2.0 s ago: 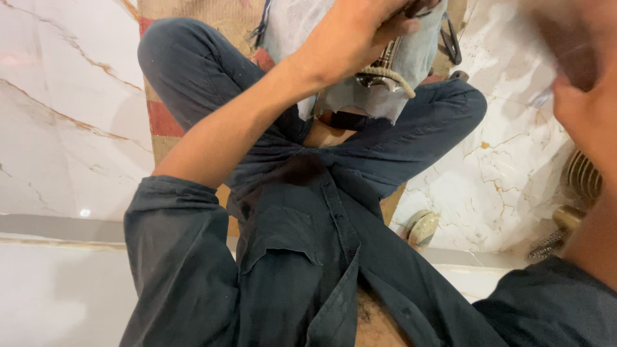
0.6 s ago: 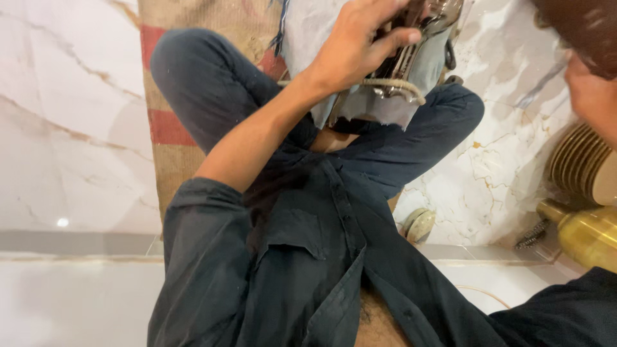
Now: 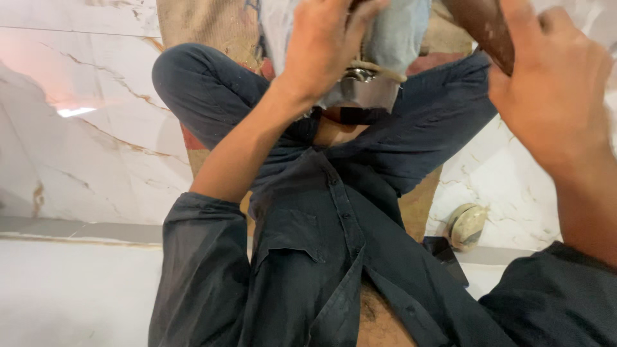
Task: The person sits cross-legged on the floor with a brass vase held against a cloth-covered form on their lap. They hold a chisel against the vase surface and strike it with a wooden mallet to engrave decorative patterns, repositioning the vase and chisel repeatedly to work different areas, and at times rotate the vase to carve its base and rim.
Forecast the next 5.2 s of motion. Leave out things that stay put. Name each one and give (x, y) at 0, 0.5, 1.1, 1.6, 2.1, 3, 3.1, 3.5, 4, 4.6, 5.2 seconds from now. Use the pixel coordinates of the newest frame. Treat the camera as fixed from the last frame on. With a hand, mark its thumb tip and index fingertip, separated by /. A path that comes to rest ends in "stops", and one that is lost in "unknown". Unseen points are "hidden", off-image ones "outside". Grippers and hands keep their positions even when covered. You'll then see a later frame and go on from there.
wooden mallet: (484, 27) (591, 13) (549, 17) (510, 13) outside outside outside outside outside outside outside
small dark chisel: outside (368, 7) hidden hidden (343, 8) outside outside outside outside outside outside
left hand: (379, 3)/outside outside (382, 1)/outside outside (368, 1)/outside unknown
right hand: (499, 58)/outside (553, 34)/(561, 22) (540, 53)/(545, 31) (546, 48)/(538, 11) (561, 28)/outside (580, 37)/outside (589, 26)/outside (567, 14)/outside outside outside outside

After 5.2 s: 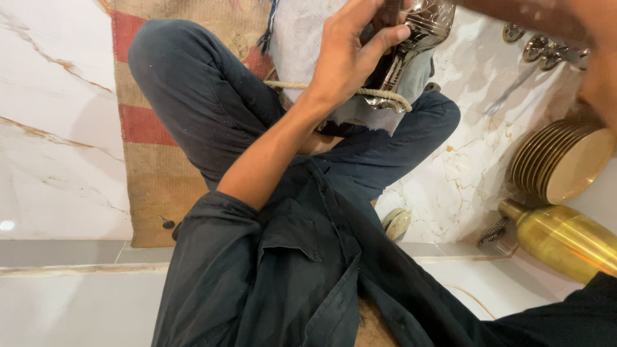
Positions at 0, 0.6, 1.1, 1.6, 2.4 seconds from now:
wooden mallet: (535, 14) (520, 29) (510, 67) (436, 135) (499, 107)
small dark chisel: (388, 15) (375, 19) (334, 87) (365, 106) (487, 50)
engraved shiny brass vase: (422, 27) (422, 27) (422, 27) (415, 21) (403, 58)
left hand: (404, 28)/(394, 8) (396, 32)/(389, 12) (347, 97)/(353, 97) (392, 105)/(379, 120) (465, 63)/(496, 37)
right hand: (541, 73)/(545, 24) (550, 91)/(536, 25) (484, 117)/(546, 57) (408, 146)/(443, 121) (470, 128)/(509, 112)

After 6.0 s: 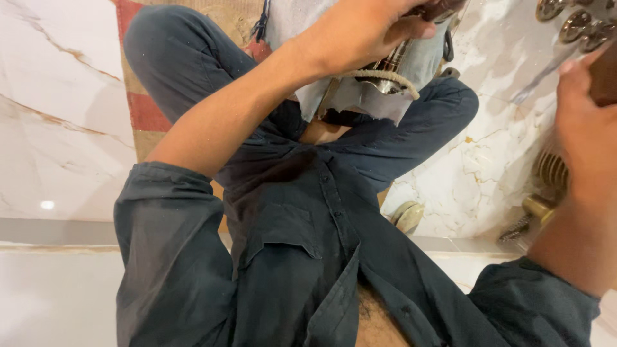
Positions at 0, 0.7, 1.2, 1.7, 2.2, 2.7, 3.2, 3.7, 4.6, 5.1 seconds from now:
wooden mallet: (603, 75) (581, 22) outside outside (595, 68) (609, 76) (592, 65) (571, 60) (583, 32) (559, 27)
small dark chisel: (439, 10) outside outside outside (454, 15) (463, 20) (451, 17) (441, 14) (418, 2) outside
left hand: (423, 30)/(441, 1) (411, 29)/outside (407, 24)/outside (401, 26)/outside (453, 37)/outside (464, 36)/(476, 13) (464, 28)/(464, 9) (457, 24)/(454, 6) (438, 17)/outside (426, 13)/outside
right hand: (575, 104)/(601, 56) (579, 83)/(604, 4) (595, 59)/outside (553, 38)/outside (545, 92)/outside (574, 90)/(590, 79) (586, 90)/(606, 61) (599, 98)/(616, 50) (573, 56)/(585, 38) outside/(597, 9)

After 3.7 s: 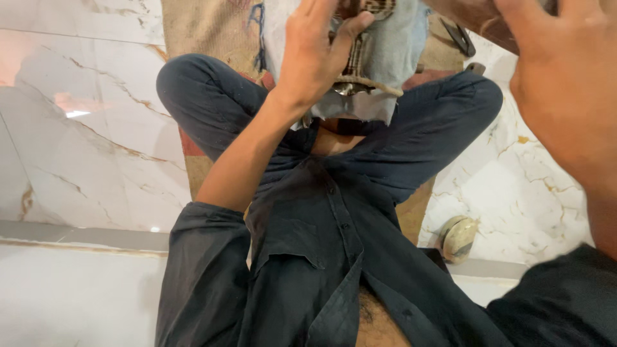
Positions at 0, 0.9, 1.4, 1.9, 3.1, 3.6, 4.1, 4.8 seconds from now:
wooden mallet: (482, 19) outside outside outside outside (419, 53) (463, 52) (532, 36)
small dark chisel: (347, 10) (324, 5) (323, 0) outside (299, 6) hidden hidden (368, 20)
left hand: (368, 14)/outside (347, 13)/outside (338, 12)/outside (333, 16)/outside (310, 11)/outside unknown
right hand: (536, 52)/outside (563, 17)/outside (535, 30)/outside (537, 23)/(549, 8) (456, 12)/outside (389, 45)/outside (439, 44)/outside (541, 69)/(553, 53)

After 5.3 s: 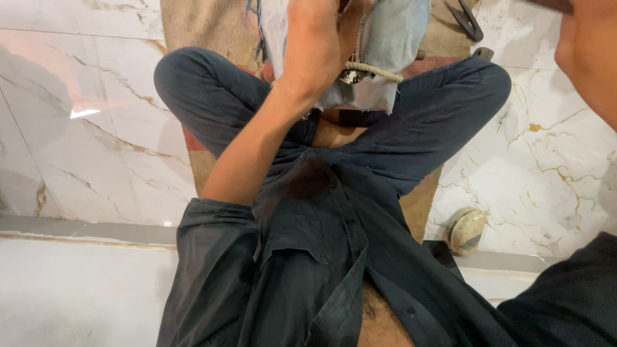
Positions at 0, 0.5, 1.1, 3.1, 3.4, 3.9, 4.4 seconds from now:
wooden mallet: (551, 6) (547, 9) (476, 2) (470, 23) (515, 4) outside (580, 8)
small dark chisel: (343, 6) (343, 5) outside hidden outside (362, 0) outside
right hand: (551, 50)/(558, 27) (550, 56)/(549, 28) (541, 46)/(523, 14) (495, 63)/outside (527, 35)/outside (549, 24)/outside (543, 31)/(557, 1)

